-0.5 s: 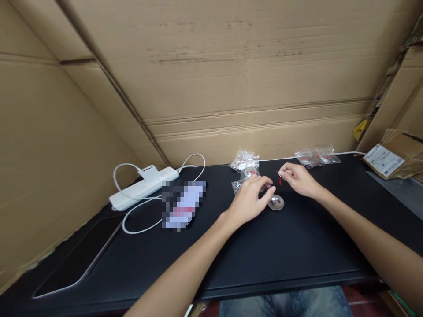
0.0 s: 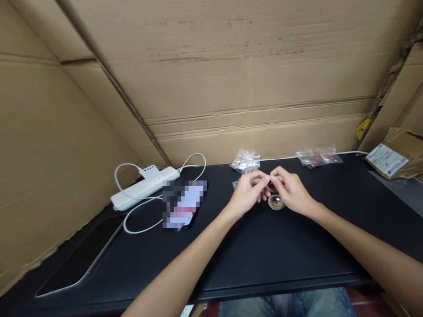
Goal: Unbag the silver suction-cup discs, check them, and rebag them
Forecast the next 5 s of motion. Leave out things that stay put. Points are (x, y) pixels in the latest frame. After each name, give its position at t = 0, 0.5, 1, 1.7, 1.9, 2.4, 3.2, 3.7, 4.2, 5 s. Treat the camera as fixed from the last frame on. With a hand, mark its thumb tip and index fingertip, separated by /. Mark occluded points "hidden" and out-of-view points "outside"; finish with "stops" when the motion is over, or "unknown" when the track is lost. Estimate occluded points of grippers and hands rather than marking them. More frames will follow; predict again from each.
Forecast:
silver suction-cup disc: (276, 203) (276, 203) (276, 203) (276, 203) (276, 203) (277, 202) (275, 195) (259, 182) (261, 182) (266, 182)
silver suction-cup disc: (271, 186) (266, 181) (280, 177) (284, 188) (284, 188) (284, 188) (284, 188) (284, 188) (284, 188) hidden
small red string: (271, 183) (295, 178) (297, 174) (296, 179) (295, 181) (295, 178) (290, 185) (294, 191) (293, 191) (286, 187)
left hand: (273, 177)/(273, 184) (263, 178)/(264, 184) (265, 175)/(267, 179) (271, 189)/(271, 194) (271, 189)/(272, 194) (280, 201)/(278, 195) (277, 194)/(274, 195) (261, 174)/(267, 172) (263, 174)/(267, 167) (269, 176)/(273, 172)
right hand: (271, 178)/(273, 184) (286, 168)/(287, 172) (282, 172)/(283, 178) (287, 171)/(286, 174) (288, 177)/(284, 176) (295, 185)/(292, 182) (287, 178)/(289, 175) (277, 178)/(275, 175) (275, 179)/(272, 175) (274, 181)/(268, 184)

